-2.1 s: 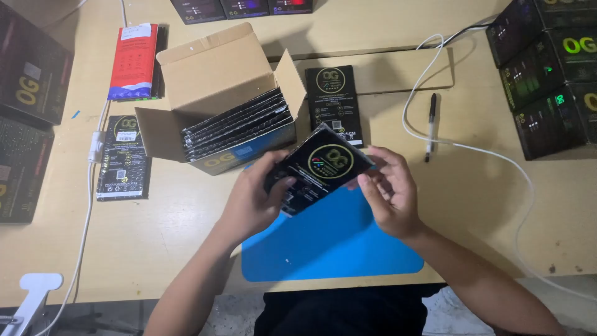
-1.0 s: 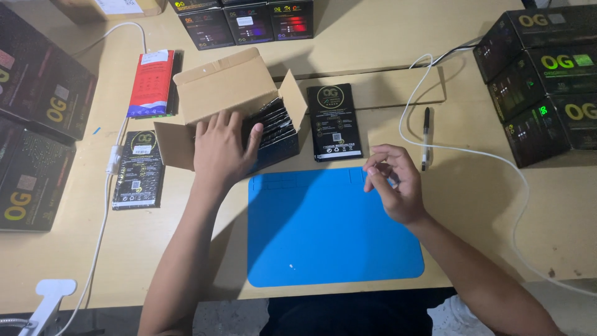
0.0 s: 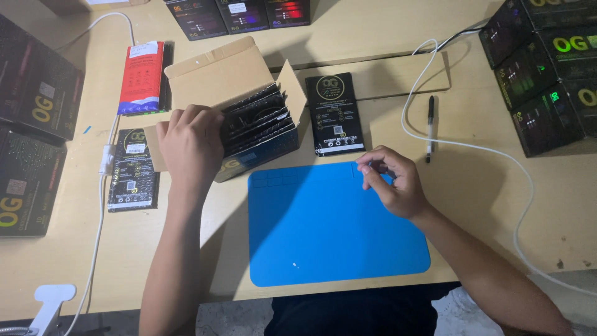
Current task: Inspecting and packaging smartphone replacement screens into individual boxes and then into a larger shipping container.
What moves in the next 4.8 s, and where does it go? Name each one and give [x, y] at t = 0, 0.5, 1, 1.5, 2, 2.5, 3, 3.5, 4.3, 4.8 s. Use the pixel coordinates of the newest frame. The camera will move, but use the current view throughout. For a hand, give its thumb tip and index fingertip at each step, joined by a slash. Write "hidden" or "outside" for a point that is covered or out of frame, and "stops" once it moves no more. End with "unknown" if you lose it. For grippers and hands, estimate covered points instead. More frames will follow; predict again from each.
black OG screen pouch: hidden hidden [259, 132] [242, 139] stops
black OG screen pouch: [335, 114] [335, 114] [336, 115] [352, 124] [324, 144] [312, 182] [317, 184] [314, 189] [296, 183] [296, 183]
phone screen with orange flex cable: hidden hidden hidden hidden hidden hidden hidden [405, 152] [342, 153] [342, 139]
left hand: [216, 114]/[219, 119] [263, 136]/[242, 135] [276, 151]/[249, 148] [324, 194]/[309, 184] [337, 220]/[283, 137] [328, 206]/[317, 146] [328, 207]/[329, 153] [335, 226]/[329, 174] [340, 203]/[342, 176] [333, 197]/[346, 208]
right hand: [365, 168]/[358, 165] [364, 170]/[357, 170] [359, 157]/[354, 145] [382, 155]/[388, 122] [369, 183]/[364, 161] [383, 191]/[363, 176] [361, 177]/[359, 177] [454, 125]/[438, 137] [352, 188]/[352, 184] [356, 180]/[350, 176]

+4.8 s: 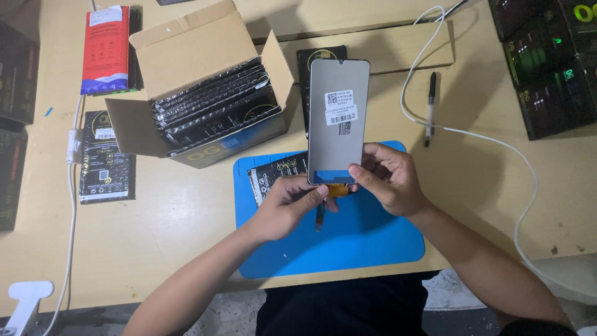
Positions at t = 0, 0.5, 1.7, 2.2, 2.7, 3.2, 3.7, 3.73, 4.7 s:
phone screen with orange flex cable: [338, 123] [333, 128] [389, 85] [353, 106] [322, 134] [322, 160] [306, 140] [306, 138] [331, 144]
left hand: [328, 189]/[341, 200] [340, 186]/[332, 191] [343, 223]/[349, 213] [329, 209]/[334, 207] [326, 185]/[336, 188] [332, 193]/[330, 190] [276, 159]/[281, 148] [272, 156]/[275, 144] [318, 182]/[316, 160]
right hand: [353, 169]/[346, 164] [337, 176]/[339, 171] [384, 126]/[379, 120] [356, 158]/[356, 147] [342, 169]/[329, 168] [343, 183]/[331, 190] [343, 172]/[360, 124] [347, 168]/[364, 121] [370, 147]/[369, 144]

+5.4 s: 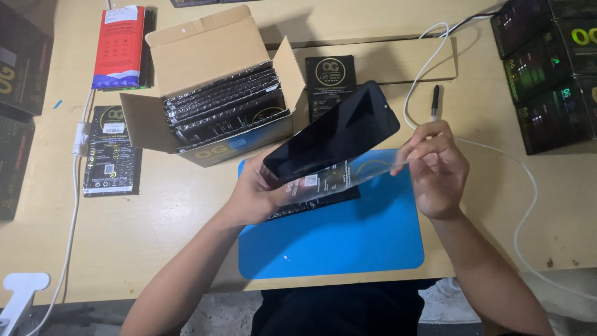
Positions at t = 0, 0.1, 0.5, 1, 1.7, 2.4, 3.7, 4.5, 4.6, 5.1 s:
phone screen with orange flex cable: [331, 135] [333, 141] [319, 150] [315, 137] [322, 186] [329, 174] [334, 142] [336, 140] [340, 140] [352, 152]
left hand: [308, 185]/[310, 164] [305, 190]/[309, 167] [286, 184]/[292, 159] [289, 175]/[293, 158] [278, 167]/[282, 181] [285, 169]/[298, 183] [297, 159]/[320, 147] [294, 158]/[315, 140] [294, 157]/[314, 140] [326, 187]/[333, 173]
right hand: [414, 157]/[410, 164] [417, 162]/[411, 165] [390, 194]/[390, 196] [383, 162]/[388, 161] [388, 158]/[384, 163] [396, 163]/[392, 164] [324, 202]/[313, 179] [384, 138]/[368, 115] [396, 134]/[381, 107] [363, 158]/[359, 133]

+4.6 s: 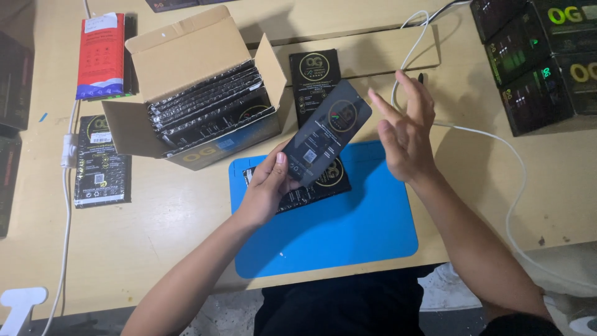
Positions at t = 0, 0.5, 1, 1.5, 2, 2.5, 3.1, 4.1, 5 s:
phone screen with orange flex cable: [327, 133] [340, 144] [326, 168] [319, 176] [325, 173] [322, 161] [315, 157] [302, 150] [301, 163]
left hand: [282, 152]/[302, 135] [316, 180]/[322, 166] [322, 169]/[332, 177] [318, 171]/[318, 193] [326, 181]/[326, 193] [321, 168]/[326, 174] [310, 171]/[317, 174] [300, 159]/[306, 163] [256, 134]/[281, 144]
right hand: [382, 123]/[366, 97] [352, 150]/[346, 125] [341, 168]/[334, 160] [331, 174]/[327, 176] [339, 169]/[327, 154] [332, 165]/[333, 169] [328, 170]/[327, 170] [341, 155]/[325, 168] [334, 186]/[327, 173]

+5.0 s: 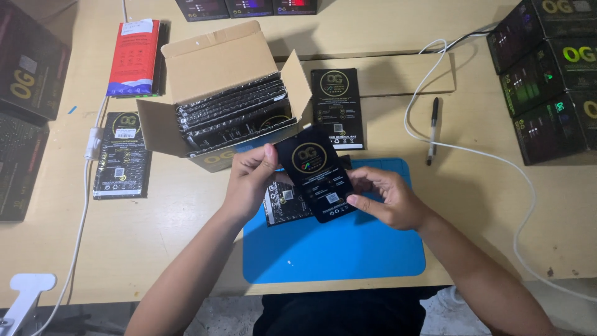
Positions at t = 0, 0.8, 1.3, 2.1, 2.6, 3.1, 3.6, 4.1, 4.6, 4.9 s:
phone screen with orange flex cable: [317, 174] [303, 161] [321, 155] [337, 137] [345, 133] [411, 94] [387, 104] [359, 121] [311, 166] [310, 165]
left hand: [278, 143]/[300, 154] [291, 167]/[300, 138] [337, 207]/[334, 176] [341, 199]/[345, 206] [346, 203]/[343, 195] [342, 206]/[348, 179] [350, 227]/[356, 216] [318, 209]/[299, 143] [316, 178]/[310, 151] [315, 173]/[313, 159]
right hand: [347, 199]/[341, 186] [348, 184]/[346, 162] [346, 188]/[346, 191] [351, 177]/[345, 181] [350, 182]/[353, 184] [399, 146]/[398, 141] [383, 146]/[381, 146] [367, 167]/[365, 162] [336, 196]/[340, 193] [336, 199]/[337, 195]

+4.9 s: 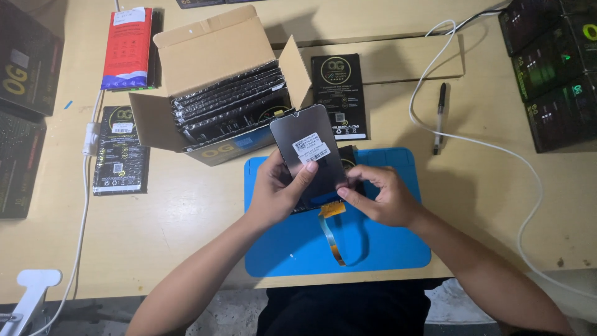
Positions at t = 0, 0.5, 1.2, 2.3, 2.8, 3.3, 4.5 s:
phone screen with orange flex cable: [311, 156] [321, 165] [355, 216] [318, 187] [331, 166] [337, 147] [350, 135]
left hand: [315, 163]/[313, 149] [325, 172]/[323, 159] [357, 212]/[359, 206] [312, 176]/[311, 164] [344, 203]/[322, 136] [330, 186]/[311, 128] [349, 194]/[344, 196]
right hand: [338, 190]/[339, 186] [340, 189]/[336, 171] [389, 166]/[359, 139] [328, 233]/[324, 157] [336, 208]/[338, 142] [358, 181]/[372, 122] [356, 173]/[372, 130]

